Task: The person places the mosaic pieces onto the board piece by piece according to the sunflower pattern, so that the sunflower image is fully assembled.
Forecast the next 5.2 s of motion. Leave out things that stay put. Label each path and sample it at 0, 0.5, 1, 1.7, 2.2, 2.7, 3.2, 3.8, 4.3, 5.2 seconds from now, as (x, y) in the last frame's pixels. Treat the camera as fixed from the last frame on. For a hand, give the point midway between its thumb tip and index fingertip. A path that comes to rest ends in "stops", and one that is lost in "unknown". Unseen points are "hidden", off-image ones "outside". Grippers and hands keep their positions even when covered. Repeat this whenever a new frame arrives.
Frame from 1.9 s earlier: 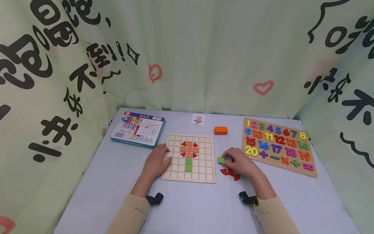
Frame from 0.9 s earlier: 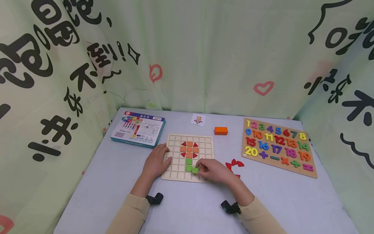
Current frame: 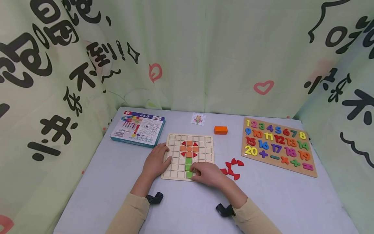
red quarter-circle tile: (237, 176) (237, 176) (237, 176) (237, 176) (237, 176) (237, 176) (237, 176) (237, 176) (237, 174) (234, 168)
right hand: (196, 174) (195, 174) (194, 174) (195, 174) (195, 173) (211, 168) (232, 165) (241, 172) (239, 173) (238, 168)

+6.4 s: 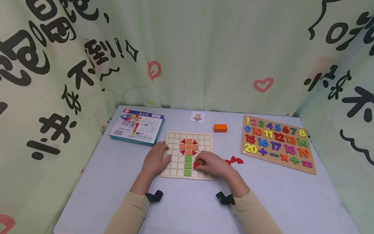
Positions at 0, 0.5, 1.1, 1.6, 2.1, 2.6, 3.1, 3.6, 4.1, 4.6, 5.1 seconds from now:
red quarter-circle tile: (228, 161) (228, 161) (228, 161) (228, 161) (228, 161) (228, 163) (227, 161) (227, 159) (225, 156) (210, 157) (198, 158)
right hand: (201, 165) (199, 165) (204, 162) (222, 155) (232, 158) (232, 161) (232, 161) (232, 159) (230, 157) (216, 157) (205, 158)

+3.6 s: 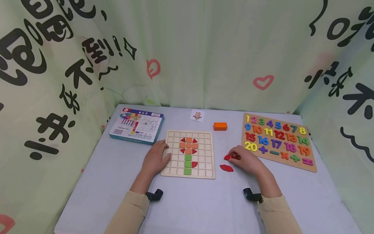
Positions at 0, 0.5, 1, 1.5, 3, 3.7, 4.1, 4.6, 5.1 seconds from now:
red quarter-circle tile: (227, 157) (225, 155) (210, 156) (198, 157) (195, 158) stops
right hand: (232, 157) (230, 155) (216, 156) (205, 157) (201, 157) (219, 151) (236, 151) (242, 156) (241, 157)

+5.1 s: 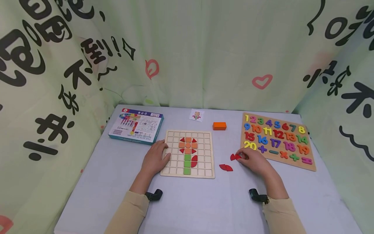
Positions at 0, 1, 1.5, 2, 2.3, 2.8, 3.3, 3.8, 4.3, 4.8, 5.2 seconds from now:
red quarter-circle tile: (237, 157) (213, 155) (202, 157) stops
right hand: (240, 156) (216, 156) (206, 158) (204, 158) (204, 158) (205, 157) (223, 153) (233, 159) (228, 165) stops

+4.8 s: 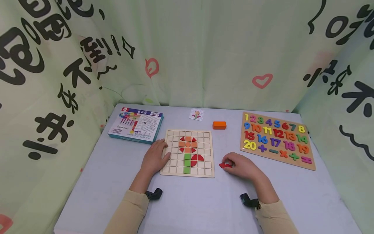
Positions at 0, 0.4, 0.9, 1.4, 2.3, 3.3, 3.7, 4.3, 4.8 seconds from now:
red quarter-circle tile: (222, 165) (222, 162) (207, 157) (190, 160) (181, 162) stops
right hand: (228, 165) (227, 162) (213, 159) (196, 161) (186, 162) (197, 158) (217, 152) (237, 153) (237, 156)

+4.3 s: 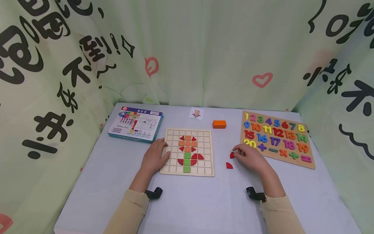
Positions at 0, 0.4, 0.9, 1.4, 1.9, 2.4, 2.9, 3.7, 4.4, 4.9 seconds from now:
red quarter-circle tile: (229, 166) (229, 166) (229, 166) (228, 165) (228, 164) (228, 162) (215, 155) (187, 154) (181, 155) (180, 156)
right hand: (237, 152) (237, 155) (236, 155) (233, 163) (231, 163) (231, 163) (219, 156) (192, 155) (186, 154) (187, 154)

